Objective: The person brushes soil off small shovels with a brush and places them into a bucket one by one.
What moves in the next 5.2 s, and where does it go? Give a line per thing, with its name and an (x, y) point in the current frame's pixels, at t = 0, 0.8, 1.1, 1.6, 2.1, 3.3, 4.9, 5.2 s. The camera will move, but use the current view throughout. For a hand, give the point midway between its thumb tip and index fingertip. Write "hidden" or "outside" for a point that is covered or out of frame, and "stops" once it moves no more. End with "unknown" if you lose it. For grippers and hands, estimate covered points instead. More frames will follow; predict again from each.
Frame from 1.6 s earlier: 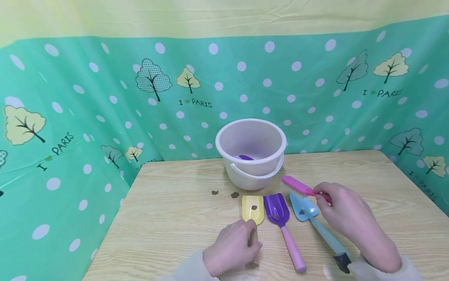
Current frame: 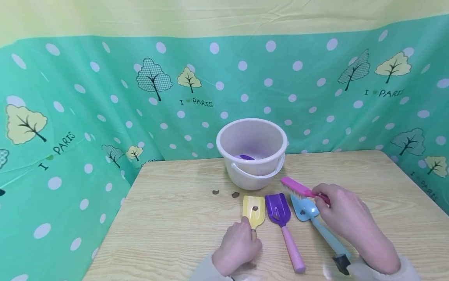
pink brush: (305, 191) (304, 192) (303, 192) (300, 192) (283, 199) (249, 221) (261, 204) (246, 219)
yellow shovel with wooden handle: (254, 222) (248, 224) (245, 224) (243, 225) (238, 222) (228, 224) stops
left hand: (250, 240) (241, 243) (238, 242) (234, 240) (229, 239) (220, 239) stops
right hand: (315, 197) (313, 198) (312, 199) (309, 200) (292, 209) (256, 232) (267, 215) (256, 228)

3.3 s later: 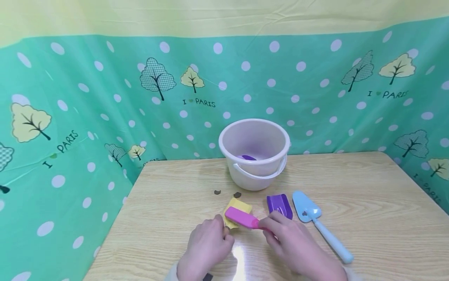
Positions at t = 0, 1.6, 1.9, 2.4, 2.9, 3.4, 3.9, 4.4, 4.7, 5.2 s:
pink brush: (251, 222) (263, 204) (248, 219) (248, 222) (249, 219) (254, 213) (258, 208) (264, 206) (266, 202) (269, 200)
right hand: (259, 232) (269, 216) (258, 229) (257, 233) (258, 230) (263, 225) (266, 220) (270, 217) (273, 215) (279, 211)

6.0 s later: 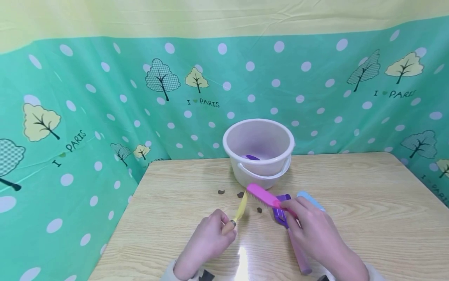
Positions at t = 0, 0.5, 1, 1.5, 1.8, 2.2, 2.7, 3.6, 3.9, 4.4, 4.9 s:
pink brush: (271, 200) (268, 202) (262, 207) (255, 214) (262, 210) (266, 209) (261, 210) (257, 216) (261, 213) (267, 209) (273, 208)
right hand: (283, 213) (280, 215) (272, 221) (266, 230) (268, 226) (272, 222) (270, 221) (265, 229) (268, 226) (274, 222) (280, 220)

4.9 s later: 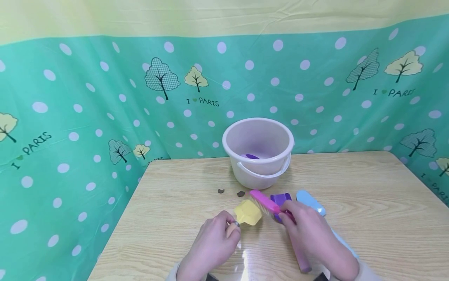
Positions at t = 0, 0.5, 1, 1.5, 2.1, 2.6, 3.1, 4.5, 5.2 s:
pink brush: (272, 206) (279, 203) (291, 200) (306, 195) (325, 187) (333, 184) (333, 182) (336, 185) (336, 185)
yellow shovel with wooden handle: (241, 219) (241, 216) (238, 213) (230, 206) (210, 190) (196, 169) (209, 147) (256, 152) (259, 156)
left hand: (234, 228) (232, 228) (230, 225) (223, 214) (203, 199) (187, 179) (199, 157) (250, 149) (253, 154)
right hand: (278, 218) (287, 213) (300, 209) (314, 204) (335, 196) (343, 193) (344, 192) (346, 195) (347, 194)

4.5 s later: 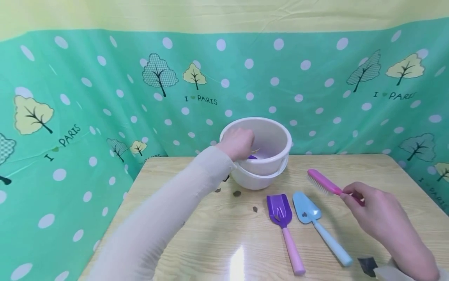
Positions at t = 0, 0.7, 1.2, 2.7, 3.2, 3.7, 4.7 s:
pink brush: (333, 187) (333, 188) (333, 187) (330, 189) (329, 189) (328, 190) (324, 192)
left hand: (247, 149) (250, 154) (249, 152) (263, 204) (281, 239) (291, 249) (294, 251)
right hand: (343, 198) (344, 197) (343, 199) (338, 199) (339, 200) (337, 200) (333, 201)

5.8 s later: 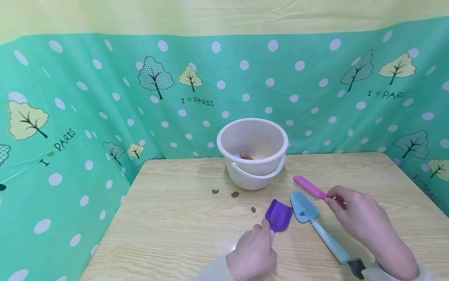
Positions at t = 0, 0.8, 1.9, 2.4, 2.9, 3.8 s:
pink brush: (318, 192) (315, 193) (300, 202) (288, 211) (281, 212) (284, 213)
purple shovel with pink handle: (274, 230) (270, 230) (261, 224) (257, 223) stops
left hand: (267, 241) (262, 241) (253, 237) (249, 234) (246, 235) (245, 235)
right hand: (327, 201) (323, 202) (309, 211) (298, 222) (290, 223) (293, 225)

